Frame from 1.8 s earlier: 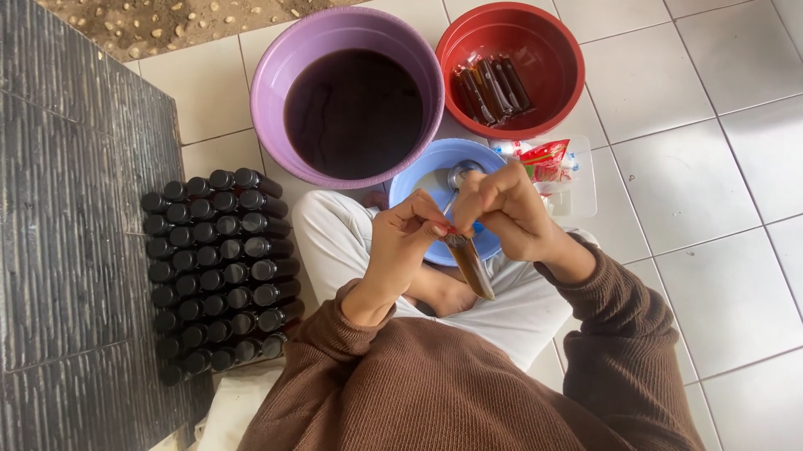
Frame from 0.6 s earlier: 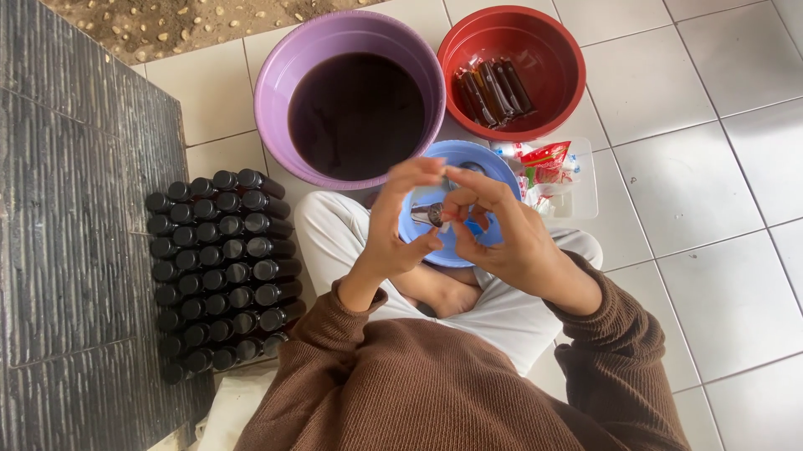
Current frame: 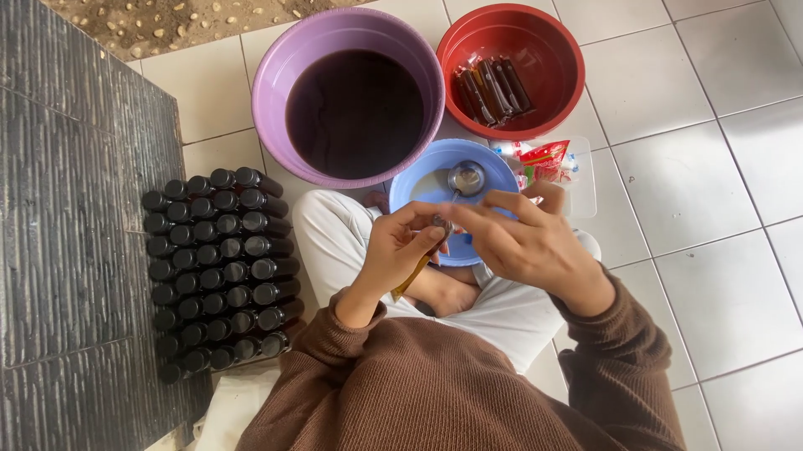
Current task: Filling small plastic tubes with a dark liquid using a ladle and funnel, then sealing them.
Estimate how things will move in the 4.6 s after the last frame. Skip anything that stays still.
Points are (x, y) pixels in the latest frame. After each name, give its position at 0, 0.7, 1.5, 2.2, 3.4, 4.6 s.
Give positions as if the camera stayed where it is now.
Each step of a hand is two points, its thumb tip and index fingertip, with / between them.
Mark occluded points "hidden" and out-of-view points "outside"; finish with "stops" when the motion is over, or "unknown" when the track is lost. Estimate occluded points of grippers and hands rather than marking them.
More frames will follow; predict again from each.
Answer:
plastic tube of dark liquid: (415, 268) (435, 209) (498, 87) hidden hidden hidden
clear plastic tube sleeve: hidden hidden hidden hidden (536, 179) (401, 194)
left hand: (444, 231)/(455, 212) (416, 173)/(422, 163) (496, 119)/(498, 93) (507, 140)/(508, 129) (544, 178)/(537, 177) (399, 187)/(399, 185)
right hand: (488, 213)/(449, 198) (440, 233)/(434, 219) (507, 104)/(508, 86) (524, 133)/(521, 115) (548, 176)/(548, 178) (442, 224)/(446, 208)

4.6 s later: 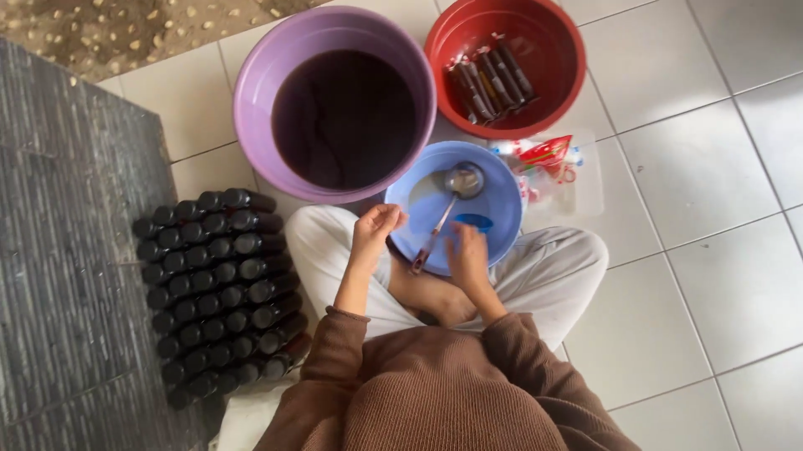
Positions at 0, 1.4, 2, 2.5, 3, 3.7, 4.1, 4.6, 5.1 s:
clear plastic tube sleeve: (401, 215) (401, 245) hidden hidden hidden hidden hidden hidden hidden
metal ladle with brown handle: (443, 219) (443, 219) (443, 219) (441, 222) (460, 226) (402, 121) (418, 115) (435, 124) (444, 132)
blue plastic funnel: (472, 224) (451, 215) (406, 238) (376, 238) (333, 219) (336, 214) (319, 204) (345, 191) (369, 171)
left hand: (399, 209)/(399, 206) (409, 241)/(400, 239) (409, 247)/(390, 222) (370, 239)/(335, 210) (338, 223)/(303, 201) (343, 222)/(308, 197) (334, 218)/(275, 193) (350, 212)/(303, 178) (371, 194)/(327, 159)
right hand: (446, 238)/(448, 223) (464, 243)/(466, 239) (421, 269)/(420, 252) (439, 253)/(426, 246) (471, 250)/(482, 250) (401, 152)/(392, 148) (420, 115)/(422, 112) (451, 110)/(455, 114) (466, 116)/(471, 122)

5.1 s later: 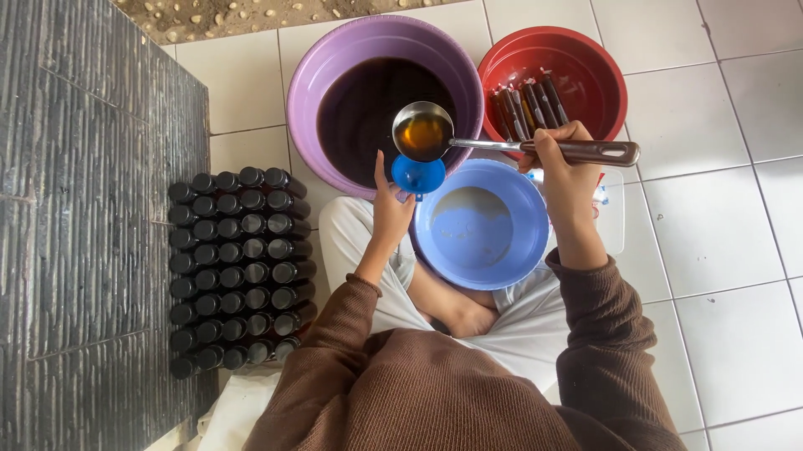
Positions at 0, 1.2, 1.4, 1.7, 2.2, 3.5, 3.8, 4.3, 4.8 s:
metal ladle with brown handle: (504, 145) (533, 164) (537, 165) (547, 177) (527, 181) (489, 113) (500, 131) (523, 146) (488, 148)
blue plastic funnel: (418, 173) (423, 157) (424, 158) (425, 158) (415, 154) (398, 143) (404, 139) (416, 144) (408, 146)
left hand: (415, 195)/(381, 154) (422, 174)/(370, 126) (425, 175)/(372, 124) (422, 174)/(373, 126) (418, 171)/(363, 121) (406, 167)/(356, 119) (411, 163)/(360, 116) (418, 167)/(370, 117) (418, 170)/(367, 120)
right hand: (537, 132)/(539, 139) (589, 164)/(587, 165) (593, 173)/(595, 171) (596, 205)/(603, 205) (541, 253)/(557, 252) (509, 132)/(525, 133) (537, 166)/(559, 165) (562, 184)/(580, 185) (510, 148)/(521, 152)

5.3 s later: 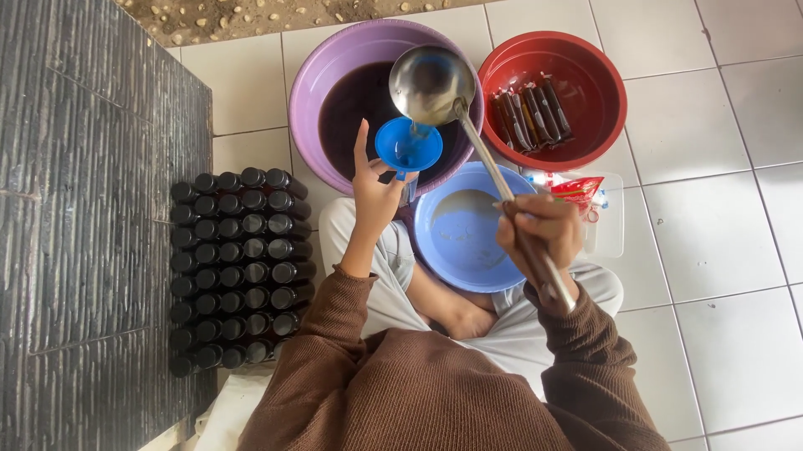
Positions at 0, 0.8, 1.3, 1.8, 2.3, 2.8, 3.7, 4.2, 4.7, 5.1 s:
clear plastic tube sleeve: (406, 194) hidden hidden hidden (472, 239) (488, 233) (493, 221) (479, 241) (490, 235) (501, 251)
metal ladle with brown handle: (489, 167) (453, 188) (512, 245) (525, 264) stops
blue plastic funnel: (409, 145) (417, 149) (471, 193) (483, 227) (522, 224) (520, 239) stops
left hand: (415, 171)/(364, 125) (416, 174)/(369, 127) (457, 202)/(439, 161) (463, 234)/(454, 196) (474, 238)/(469, 218) (493, 235)/(498, 220) (507, 243)/(520, 204) (494, 230)/(493, 230) (497, 232)/(495, 226) (512, 236)/(503, 237)
right hand: (494, 215)/(517, 218) (459, 206)/(457, 207) (492, 268)/(504, 269) (511, 263)/(513, 251) (522, 236)/(526, 232) (486, 236)/(480, 230) (501, 229)/(504, 227) (493, 234)/(496, 227) (498, 222)/(499, 223) (513, 214)/(508, 207)

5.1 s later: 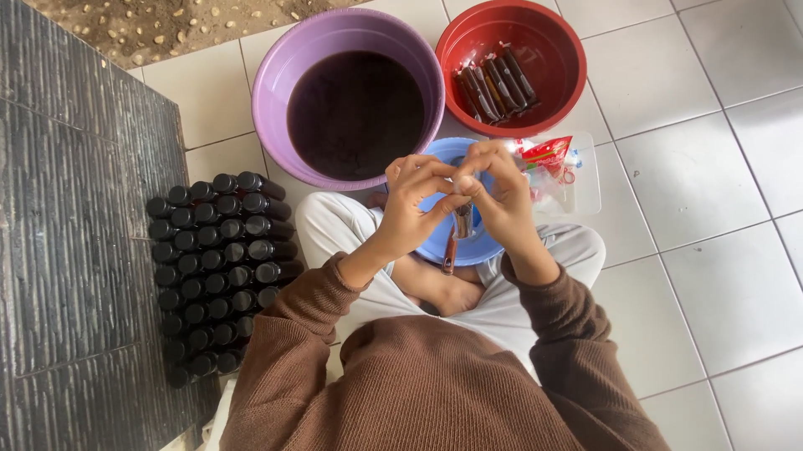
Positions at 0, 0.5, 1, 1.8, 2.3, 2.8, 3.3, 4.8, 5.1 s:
clear plastic tube sleeve: (463, 215) (455, 201) (459, 214) (462, 245) (461, 243) (463, 246) (463, 251) (518, 187) (522, 189)
left hand: (471, 198)/(464, 202) (462, 192)/(454, 196) (459, 196)/(456, 209) (453, 210)/(449, 225) (459, 210)/(456, 226) (458, 203)/(455, 222) (453, 198)/(453, 214) (528, 185)/(522, 192) (532, 182)/(524, 190)
right hand: (469, 176)/(465, 171) (455, 207)/(454, 198) (452, 222)/(455, 210) (462, 230)/(437, 227) (458, 247)/(445, 238) (451, 260)/(454, 243) (458, 261)/(454, 230) (540, 192)/(540, 188) (557, 188)/(561, 182)

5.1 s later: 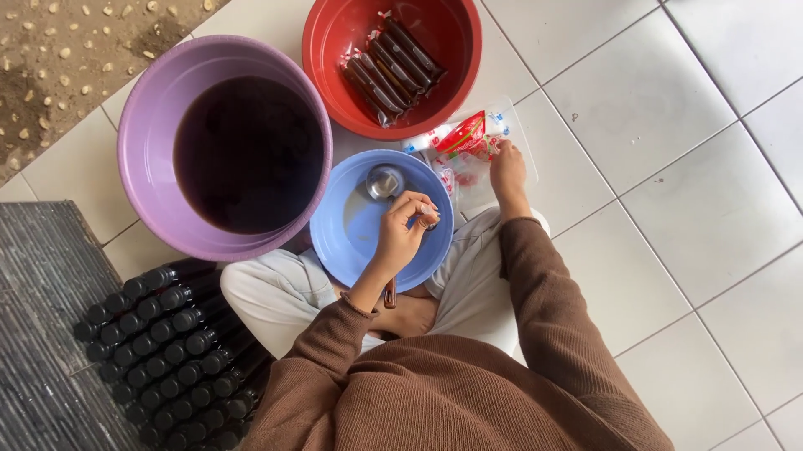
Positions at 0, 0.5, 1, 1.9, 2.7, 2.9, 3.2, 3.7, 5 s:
clear plastic tube sleeve: (429, 220) (424, 228) (422, 233) (421, 241) (393, 264) (383, 281) (360, 289) (362, 291) (357, 301)
red rubber band: hidden hidden hidden hidden (440, 191) (382, 244) (362, 255) (367, 249) (368, 258)
left hand: (437, 211)/(432, 220) (438, 216)/(433, 223) (435, 216)/(430, 223) (435, 217)/(429, 224) (402, 242)/(399, 247) (377, 252)/(378, 255) (336, 252)/(337, 262) (348, 249)/(348, 253) (359, 264)/(357, 265)
right hand: (497, 155)/(500, 148) (493, 150)/(498, 153) (492, 152)/(492, 153) (491, 153)/(488, 152) (441, 196)/(438, 190) (387, 251)/(386, 246) (384, 249)/(379, 250) (411, 227)/(420, 240) (393, 261)/(398, 280)

